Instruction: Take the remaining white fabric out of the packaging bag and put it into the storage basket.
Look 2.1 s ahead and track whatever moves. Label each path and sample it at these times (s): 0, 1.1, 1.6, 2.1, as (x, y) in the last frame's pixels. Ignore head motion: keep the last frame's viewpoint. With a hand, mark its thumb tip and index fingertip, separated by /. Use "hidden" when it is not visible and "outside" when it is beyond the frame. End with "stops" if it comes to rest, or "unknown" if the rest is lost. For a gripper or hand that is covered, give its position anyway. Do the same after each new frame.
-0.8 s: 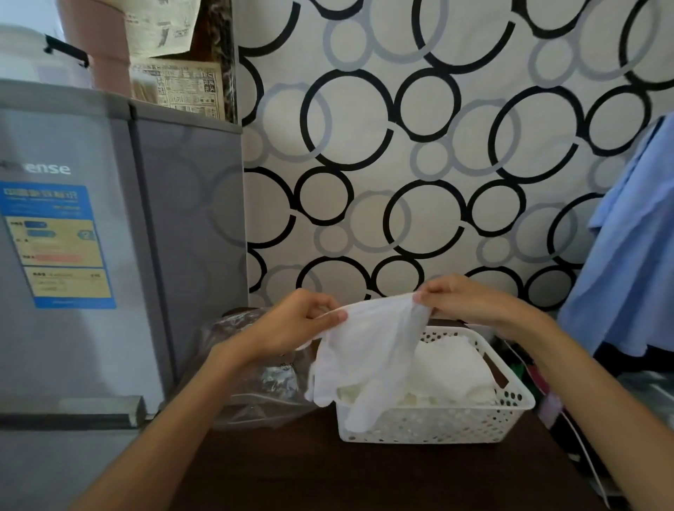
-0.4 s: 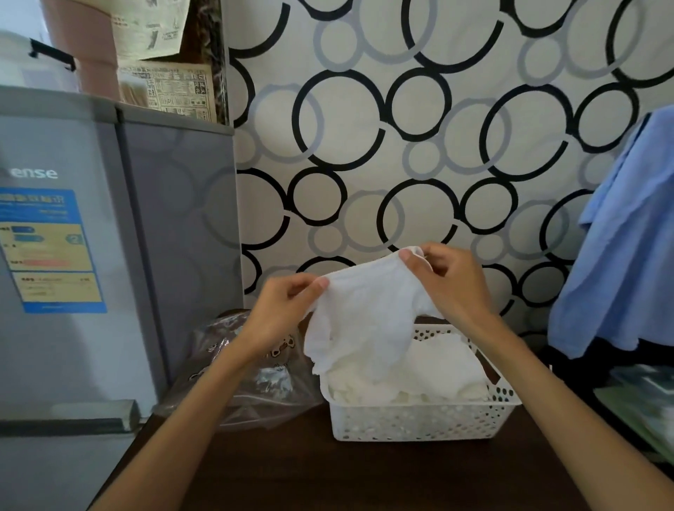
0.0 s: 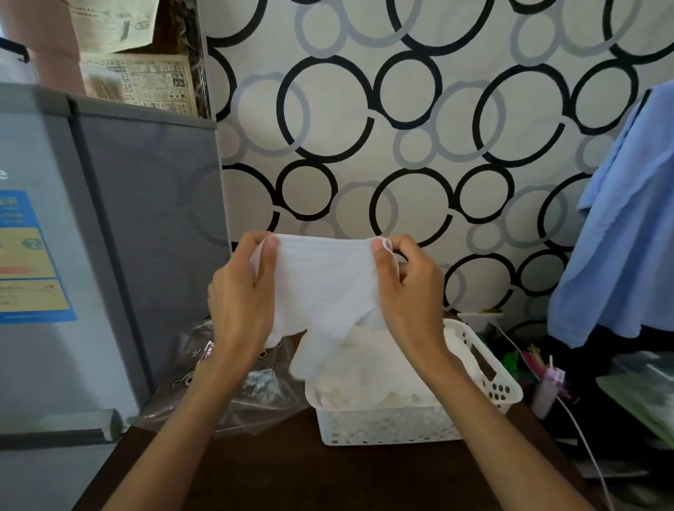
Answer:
white fabric piece: (321, 287) (386, 358) (390, 363) (393, 364)
left hand: (266, 236)/(274, 242) (331, 343)/(333, 335) (375, 399)/(357, 326) (355, 388)/(337, 335)
right hand: (380, 239)/(376, 260) (445, 342)/(442, 320) (417, 369)/(427, 331) (454, 384)/(452, 333)

